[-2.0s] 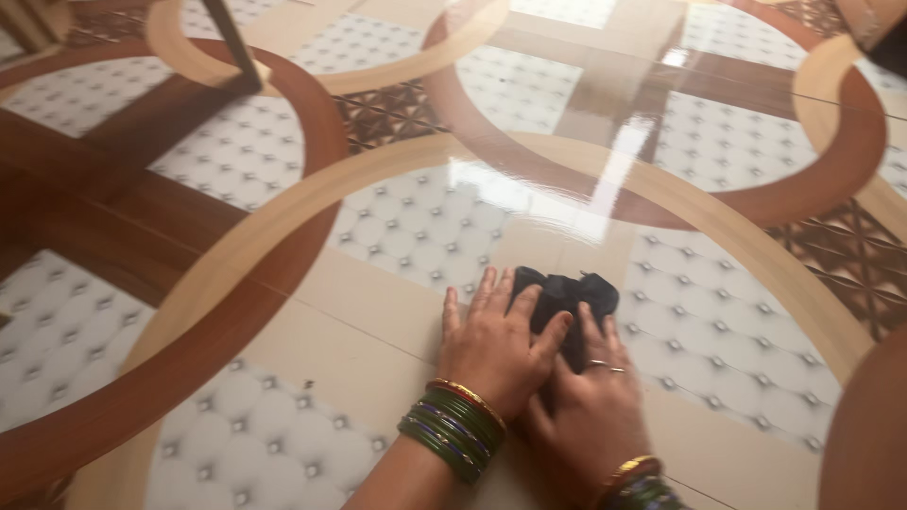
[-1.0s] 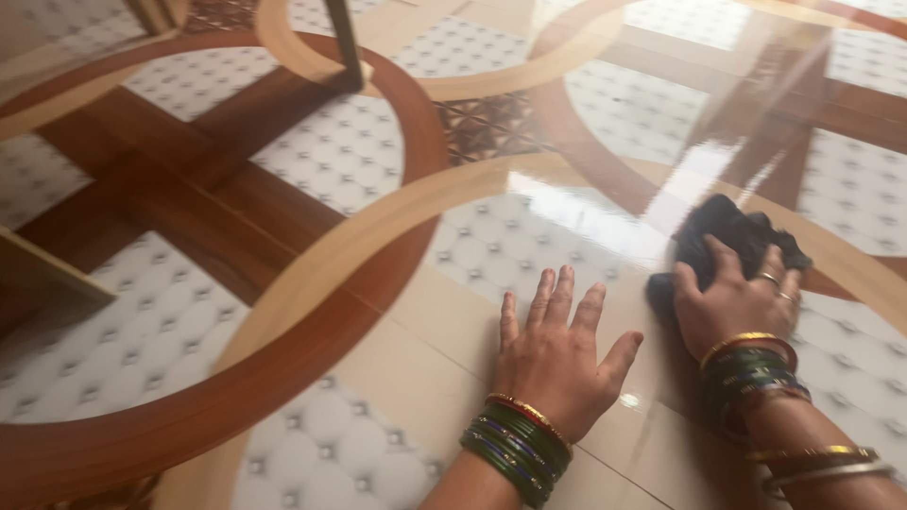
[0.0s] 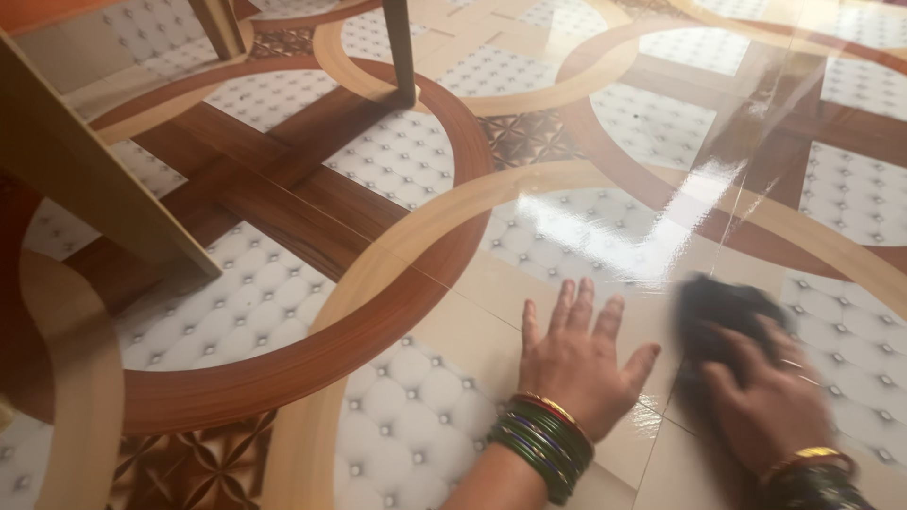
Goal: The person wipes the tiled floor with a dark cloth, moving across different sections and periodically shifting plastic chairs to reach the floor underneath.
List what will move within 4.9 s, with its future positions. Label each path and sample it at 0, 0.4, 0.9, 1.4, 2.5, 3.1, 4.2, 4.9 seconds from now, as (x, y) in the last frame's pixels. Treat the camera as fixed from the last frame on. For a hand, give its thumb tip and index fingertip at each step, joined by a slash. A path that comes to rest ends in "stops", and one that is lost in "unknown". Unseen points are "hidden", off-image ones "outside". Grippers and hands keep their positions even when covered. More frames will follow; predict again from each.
dark cloth: (726, 319) (699, 326) (526, 288) (635, 247) (511, 217) (490, 229) (321, 321) hidden
left hand: (652, 349)/(612, 294) (634, 358)/(596, 300) (587, 328)/(548, 277) (583, 314)/(544, 259) (532, 275)/(494, 230) (453, 308)/(415, 257) (151, 300)/(66, 242) outside
right hand: (710, 364)/(715, 323) (649, 384)/(653, 363) (528, 373)/(526, 315) (613, 279)/(646, 240) (509, 288)/(505, 236) (478, 276)/(485, 234) (179, 318)/(130, 244) outside

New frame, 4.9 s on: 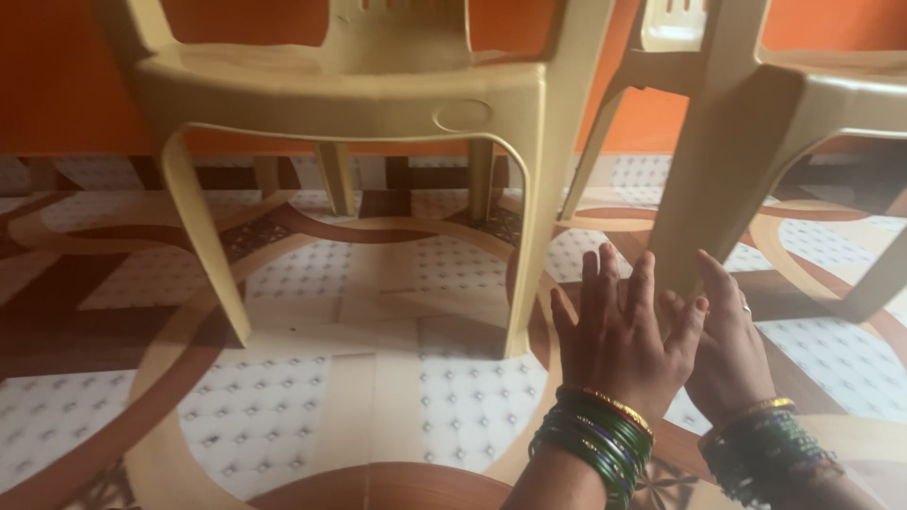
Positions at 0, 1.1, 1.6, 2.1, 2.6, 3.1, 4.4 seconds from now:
beige plastic armchair: (361, 78) (361, 78) (361, 78) (232, 66) (257, 70) (242, 66) outside
left hand: (698, 304)/(638, 253) (536, 207)/(495, 153) (544, 197)/(513, 136) (463, 147)/(436, 89) (453, 147)/(426, 93) (412, 144)/(382, 99) (216, 144)/(173, 90)
right hand: (666, 310)/(700, 255) (563, 187)/(594, 173) (561, 172)/(623, 137) (467, 149)/(500, 69) (466, 153)/(484, 108) (424, 157)/(474, 104) (235, 163)/(282, 92)

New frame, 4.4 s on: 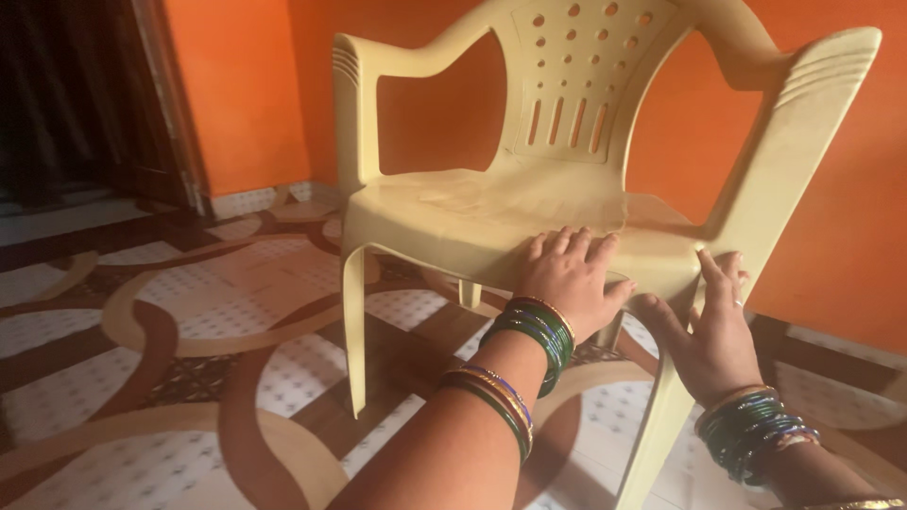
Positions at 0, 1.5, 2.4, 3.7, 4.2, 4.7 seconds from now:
beige plastic armchair: (531, 205) (482, 182) (467, 192) (437, 192) stops
left hand: (630, 286)/(610, 232) (558, 258)/(526, 205) (533, 268)/(479, 205) outside outside unknown
right hand: (640, 307)/(704, 253) (578, 277)/(619, 233) (726, 344)/(747, 286) outside unknown

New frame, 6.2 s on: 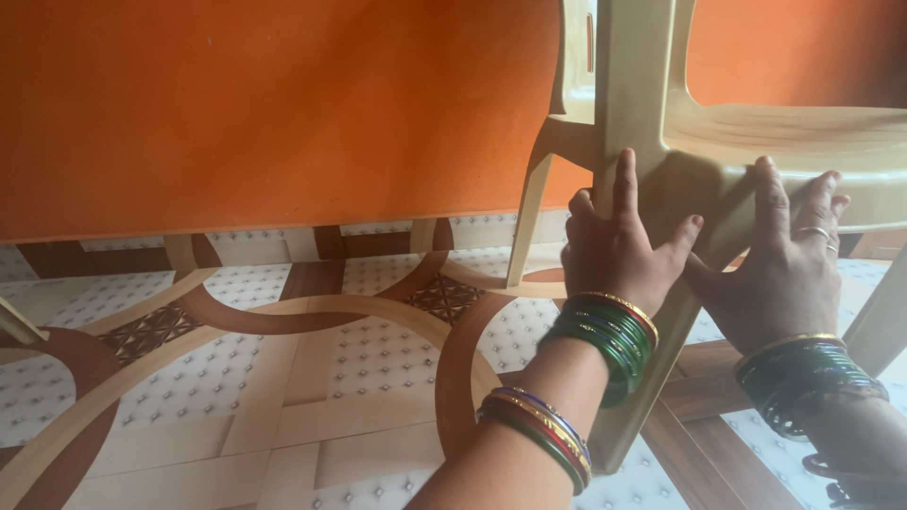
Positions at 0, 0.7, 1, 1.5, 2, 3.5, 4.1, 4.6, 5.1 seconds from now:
beige plastic armchair: (758, 142) (530, 105) (290, 94) (185, 120) (149, 158) (38, 166) outside outside outside
left hand: (700, 223)/(620, 144) (535, 229)/(443, 125) (441, 237)/(339, 130) (340, 268)/(231, 165) (203, 284)/(93, 181) (173, 272)/(150, 190) (8, 297)/outside outside outside
right hand: (688, 250)/(764, 162) (520, 287)/(586, 169) (435, 294)/(484, 169) (339, 328)/(374, 201) (203, 359)/(204, 230) (262, 266)/(275, 177) (92, 296)/(108, 206) (59, 270)/(109, 166) (33, 280)/(67, 180)

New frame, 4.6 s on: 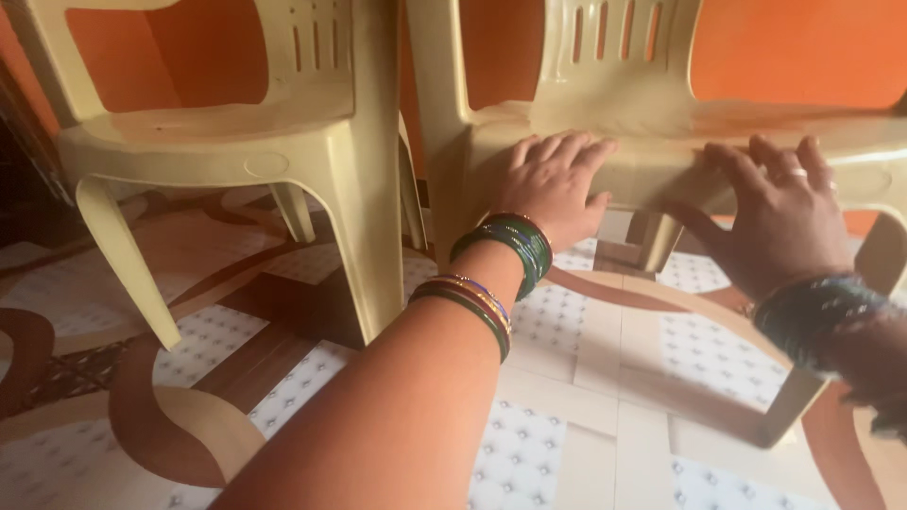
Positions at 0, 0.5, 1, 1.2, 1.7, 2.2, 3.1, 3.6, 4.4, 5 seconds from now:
beige plastic armchair: (659, 139) (655, 135) (622, 141) (577, 138) (514, 138) (479, 138) (452, 137) stops
left hand: (606, 196)/(611, 141) (592, 203)/(592, 145) (548, 205)/(547, 153) (504, 200)/(502, 153) (431, 194)/(427, 150) (391, 188)/(389, 146) (385, 184)/(370, 142) (628, 313)/(604, 262) outside/(890, 381) outside
right hand: (665, 210)/(712, 145) (646, 213)/(689, 152) (590, 220)/(631, 160) (550, 220)/(580, 158) (470, 213)/(493, 153) (428, 212)/(442, 151) (477, 235)/(494, 179) (646, 322)/(667, 255) outside outside

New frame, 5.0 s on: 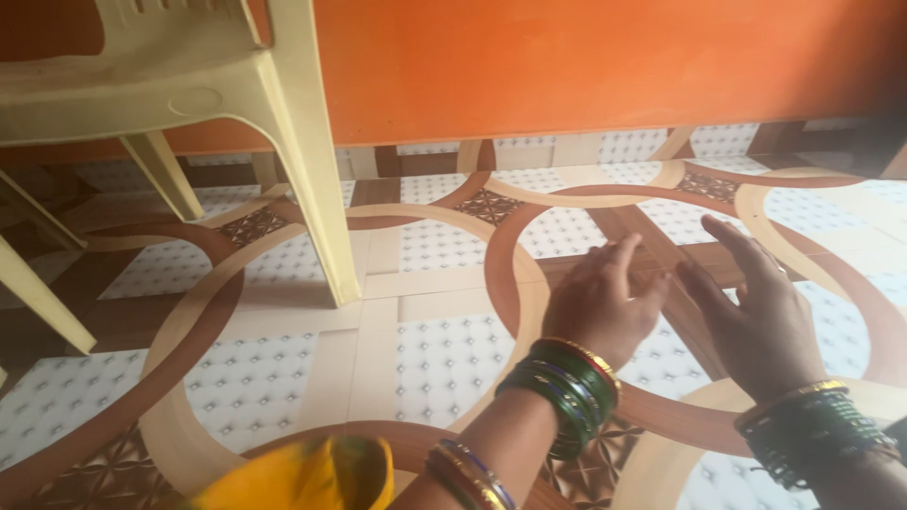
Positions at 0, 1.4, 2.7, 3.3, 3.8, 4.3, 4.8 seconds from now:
dark cloth: hidden outside outside (815, 356) (807, 366) outside outside
left hand: (668, 274)/(631, 235) outside/(902, 316) outside (880, 359)/(852, 347) outside outside outside
right hand: (683, 272)/(712, 224) outside (883, 395)/outside (739, 392)/(746, 357) (762, 426)/(766, 384) outside outside

